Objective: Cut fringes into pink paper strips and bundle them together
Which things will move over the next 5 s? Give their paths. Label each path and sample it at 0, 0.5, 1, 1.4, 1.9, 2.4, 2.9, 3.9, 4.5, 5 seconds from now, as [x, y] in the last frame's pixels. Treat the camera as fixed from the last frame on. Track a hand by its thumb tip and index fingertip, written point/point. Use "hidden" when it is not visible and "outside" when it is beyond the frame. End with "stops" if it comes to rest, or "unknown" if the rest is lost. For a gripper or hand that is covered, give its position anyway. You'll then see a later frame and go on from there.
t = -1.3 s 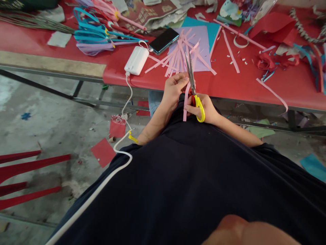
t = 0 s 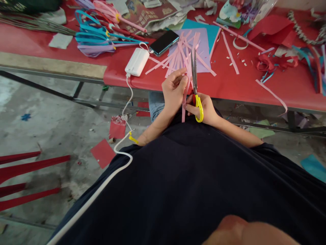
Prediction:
scissors with yellow and red handles: [196, 89] [195, 89] [194, 90] [219, 66] [225, 54] [230, 67] [239, 59] [197, 88] [191, 96] [191, 96]
long pink paper strip: [187, 83] [187, 78] [179, 61] [192, 70] [195, 72] [204, 81] [212, 83] [183, 64] [179, 68] [179, 68]
left hand: [187, 76]/[186, 70] [183, 75]/[181, 67] [178, 66]/[175, 58] [191, 76]/[188, 70] [196, 82]/[189, 74] unknown
right hand: [181, 107]/[188, 105] [182, 108]/[189, 106] [182, 108]/[188, 105] [192, 84]/[200, 83] [194, 76]/[202, 74] [200, 80]/[210, 82] [208, 84]/[214, 85] [196, 101]/[192, 104] [189, 110]/[190, 113] [190, 111]/[190, 114]

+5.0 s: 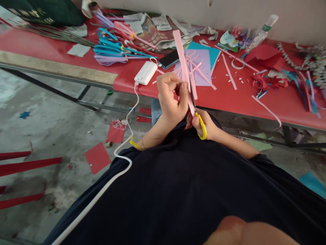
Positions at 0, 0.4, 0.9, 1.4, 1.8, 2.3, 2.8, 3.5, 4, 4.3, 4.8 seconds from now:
scissors with yellow and red handles: [194, 106] [194, 106] [195, 106] [195, 105] [196, 103] [196, 106] [199, 105] [200, 104] [201, 104] [202, 102] [206, 105]
long pink paper strip: [186, 83] [187, 84] [187, 82] [186, 81] [188, 82] [191, 86] [196, 96] [196, 99] stops
left hand: [186, 87]/[178, 82] [188, 87]/[181, 84] [188, 89]/[180, 85] [189, 88]/[180, 82] [189, 89]/[182, 82] [191, 90]/[184, 84] [195, 97]/[191, 93] [195, 99]/[193, 97] [197, 102]/[197, 102] [196, 101]/[194, 100] [195, 92]/[191, 84]
right hand: [193, 119]/[192, 122] [194, 119]/[191, 122] [192, 119]/[192, 123] [192, 119]/[192, 124] [192, 118]/[191, 124] [197, 121]/[189, 126] [198, 118]/[191, 123] [198, 118]/[193, 125] [199, 117]/[197, 122] [192, 113]/[194, 120] [191, 114]/[195, 122]

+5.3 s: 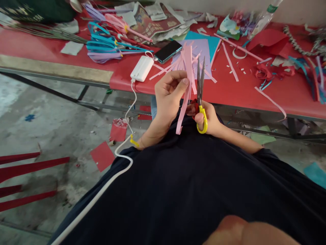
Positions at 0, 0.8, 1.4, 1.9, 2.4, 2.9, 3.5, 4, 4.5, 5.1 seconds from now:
scissors with yellow and red handles: [200, 100] [219, 91] [197, 101] [196, 102] [194, 103] [193, 103] [192, 102] [206, 93] [215, 91] [223, 89]
long pink paper strip: [187, 95] [197, 106] [189, 106] [188, 108] [189, 108] [189, 108] [188, 109] [189, 107] [193, 106] [193, 107]
left hand: [187, 82]/[186, 76] [202, 98]/[197, 91] [187, 80]/[188, 91] [185, 79]/[180, 92] [187, 82]/[181, 94] [185, 82]/[181, 95] [185, 83]/[179, 96] [186, 81]/[184, 94] [194, 86]/[190, 95] [200, 92]/[192, 102]
right hand: [196, 118]/[194, 114] [199, 98]/[203, 105] [193, 116]/[194, 114] unknown

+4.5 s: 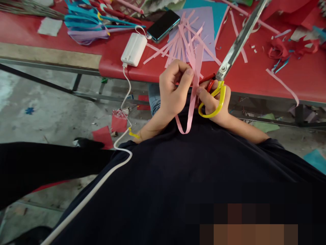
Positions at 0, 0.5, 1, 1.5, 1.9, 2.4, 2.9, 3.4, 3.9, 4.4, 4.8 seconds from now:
scissors with yellow and red handles: [222, 73] [231, 71] [238, 65] [195, 88] [192, 88] [193, 89] [193, 89] [193, 89] [193, 88] [195, 88] [198, 85]
long pink paper strip: [194, 94] [194, 94] [196, 91] [187, 85] [186, 82] [189, 83] [188, 81] [187, 79] [188, 81] [190, 85] [194, 88]
left hand: [195, 67]/[190, 80] [202, 75]/[192, 88] [204, 76]/[195, 87] [185, 60]/[181, 78] [178, 57]/[177, 75] [186, 62]/[181, 80] [184, 62]/[181, 80] [181, 60]/[180, 80] [182, 62]/[183, 79] [186, 66]/[183, 83] [194, 74]/[188, 88]
right hand: [195, 86]/[197, 96] [206, 79]/[204, 92] [216, 70]/[205, 78] [196, 107]/[192, 108] [193, 110]/[192, 111] unknown

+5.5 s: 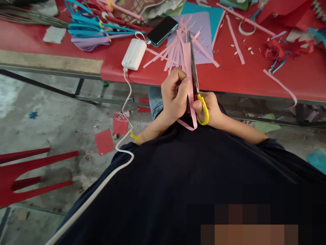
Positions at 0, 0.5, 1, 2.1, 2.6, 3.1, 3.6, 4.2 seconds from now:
scissors with yellow and red handles: [197, 87] [206, 78] [210, 75] [195, 88] [207, 82] [206, 84] [207, 83] [208, 82]
long pink paper strip: [191, 92] [189, 93] [193, 92] [192, 93] [192, 94] [191, 98] [193, 99] [194, 99]
left hand: [189, 79]/[186, 89] [188, 74]/[184, 87] [179, 75]/[186, 84] [188, 72]/[187, 84] [193, 76]/[186, 89] [188, 65]/[189, 69] [179, 64]/[184, 71] [173, 61]/[180, 73]
right hand: [194, 105]/[194, 111] [190, 95]/[192, 105] [194, 93]/[192, 106] [193, 108]/[194, 109] [186, 95]/[192, 105] [183, 98]/[191, 106] [185, 98]/[196, 107] [186, 95]/[196, 106]

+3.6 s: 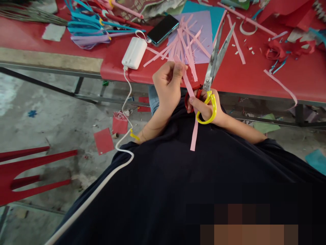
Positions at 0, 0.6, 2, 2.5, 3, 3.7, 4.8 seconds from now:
scissors with yellow and red handles: [208, 83] [209, 81] [209, 80] [211, 79] [208, 77] [191, 91] [191, 91]
long pink paper strip: [193, 99] [194, 98] [195, 98] [195, 95] [197, 95] [187, 93] [186, 95]
left hand: [180, 63]/[184, 71] [174, 60]/[181, 72] [163, 58]/[170, 71] [180, 62]/[177, 49] [171, 62]/[177, 74] [175, 63]/[175, 82] [182, 69]/[178, 89]
right hand: [185, 97]/[196, 107] [187, 95]/[196, 106] [186, 94]/[199, 104] [191, 93]/[196, 103] [195, 95]/[199, 103] [188, 112]/[192, 110] [183, 107]/[194, 109]

